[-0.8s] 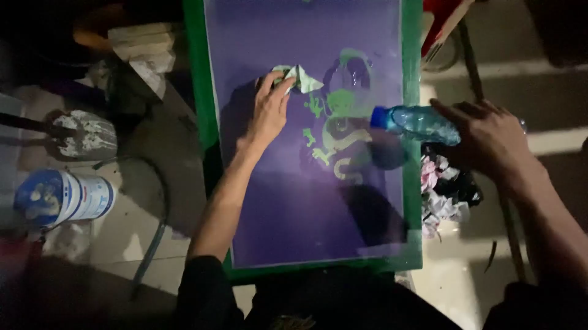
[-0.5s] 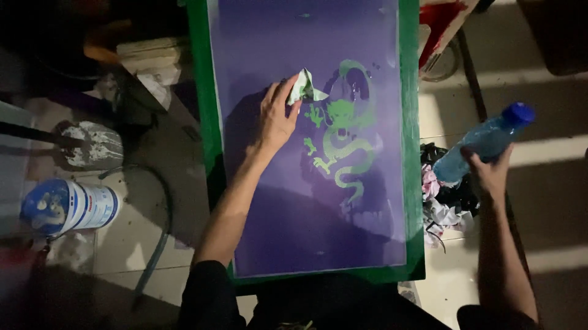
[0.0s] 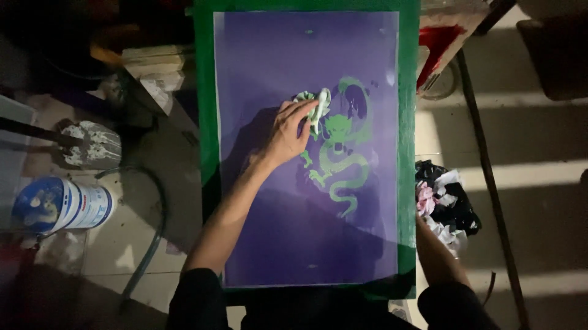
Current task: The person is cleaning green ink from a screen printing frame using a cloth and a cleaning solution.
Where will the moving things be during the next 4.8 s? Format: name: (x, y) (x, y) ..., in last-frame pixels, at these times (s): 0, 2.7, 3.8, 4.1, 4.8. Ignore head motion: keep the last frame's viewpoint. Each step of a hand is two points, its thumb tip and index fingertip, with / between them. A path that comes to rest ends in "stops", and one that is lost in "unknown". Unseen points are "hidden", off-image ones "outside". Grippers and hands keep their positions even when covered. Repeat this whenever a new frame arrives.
crumpled ink-stained cloth: (314, 105) (352, 136) (337, 134) (336, 130) (330, 132)
left hand: (308, 119)/(320, 101) (250, 73)/(228, 49) (253, 76)/(235, 50) (254, 78)/(237, 52) (259, 79)/(240, 54)
right hand: (388, 183)/(390, 178) (352, 146)/(348, 140) (348, 149)/(346, 139) (342, 121)/(351, 120) (337, 143)/(326, 133)

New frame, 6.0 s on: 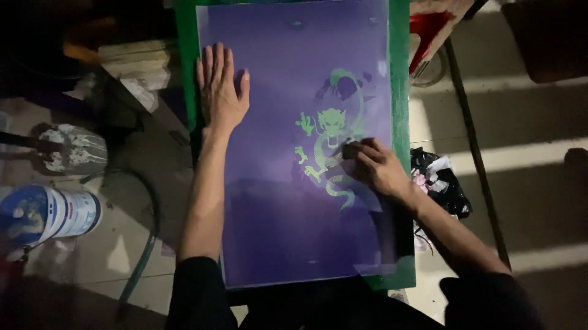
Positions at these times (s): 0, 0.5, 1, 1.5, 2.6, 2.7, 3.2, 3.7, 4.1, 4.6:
crumpled ink-stained cloth: (352, 150) (358, 119) (358, 124) (350, 119) (354, 77) (347, 73) (340, 71) (339, 68) (326, 92) (336, 140)
right hand: (352, 154)/(348, 143) (360, 137)/(352, 126) (355, 139)/(350, 122) (354, 133)/(347, 115) (354, 87)/(345, 74) (352, 89)/(345, 75) (340, 85)/(332, 75) (343, 88)/(332, 74) (334, 94)/(323, 98) (347, 152)/(343, 133)

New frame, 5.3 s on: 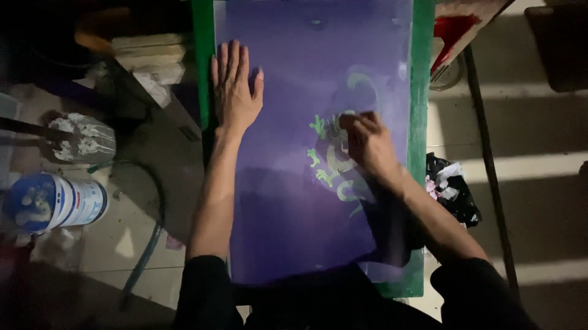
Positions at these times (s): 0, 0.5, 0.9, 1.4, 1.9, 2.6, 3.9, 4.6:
crumpled ink-stained cloth: (346, 121) (342, 122) (333, 152) (353, 157) (380, 124) (327, 158) (320, 168) (314, 164)
right hand: (348, 138)/(341, 129) (340, 134)/(331, 126) (345, 157)/(337, 150) (351, 176)/(353, 153) (374, 142)/(371, 126) (335, 171)/(326, 160) (323, 179)/(318, 170) (323, 171)/(317, 161)

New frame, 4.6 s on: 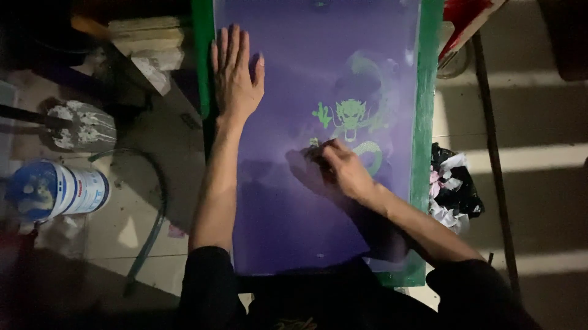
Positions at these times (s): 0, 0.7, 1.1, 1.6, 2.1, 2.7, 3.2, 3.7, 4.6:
crumpled ink-stained cloth: (318, 155) (317, 139) (325, 136) (326, 117) (321, 114) (327, 116) (321, 107) (327, 114) (326, 195)
right hand: (327, 163)/(321, 152) (322, 151)/(313, 138) (330, 149)/(324, 141) (336, 135)/(332, 121) (326, 131)/(323, 117) (334, 126)/(330, 114) (327, 118)/(328, 102) (340, 120)/(335, 102) (336, 201)/(333, 197)

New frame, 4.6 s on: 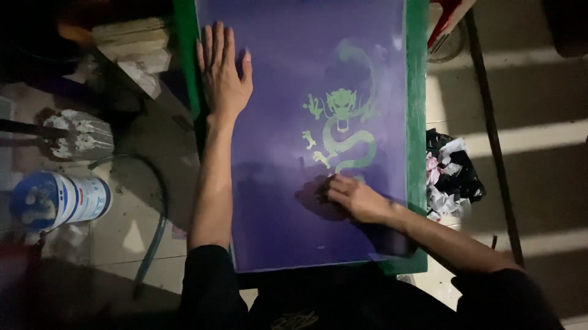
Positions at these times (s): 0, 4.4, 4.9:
crumpled ink-stained cloth: (325, 189) (346, 172) (362, 172)
right hand: (336, 194)/(333, 190) (362, 172)/(350, 164) (379, 180)/(372, 168)

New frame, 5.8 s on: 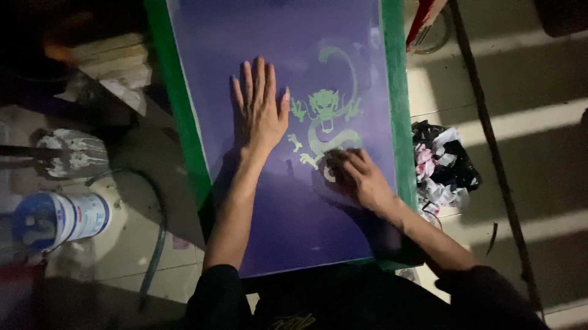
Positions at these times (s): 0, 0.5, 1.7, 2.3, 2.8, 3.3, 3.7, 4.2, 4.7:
crumpled ink-stained cloth: (336, 162) (308, 148) (353, 98) (322, 136) (299, 153) (293, 137) (310, 133) (337, 118) (324, 104)
left hand: (289, 95)/(269, 65) (286, 93)/(269, 67) (277, 92)/(259, 68) (279, 90)/(263, 65) (274, 90)/(258, 66) stops
right hand: (349, 173)/(340, 152) (318, 156)/(312, 148) (353, 104)/(350, 99) (326, 146)/(322, 139) (304, 159)/(297, 151) (289, 145)/(286, 143) (315, 140)/(314, 135) (337, 124)/(335, 118) (337, 104)/(327, 97)

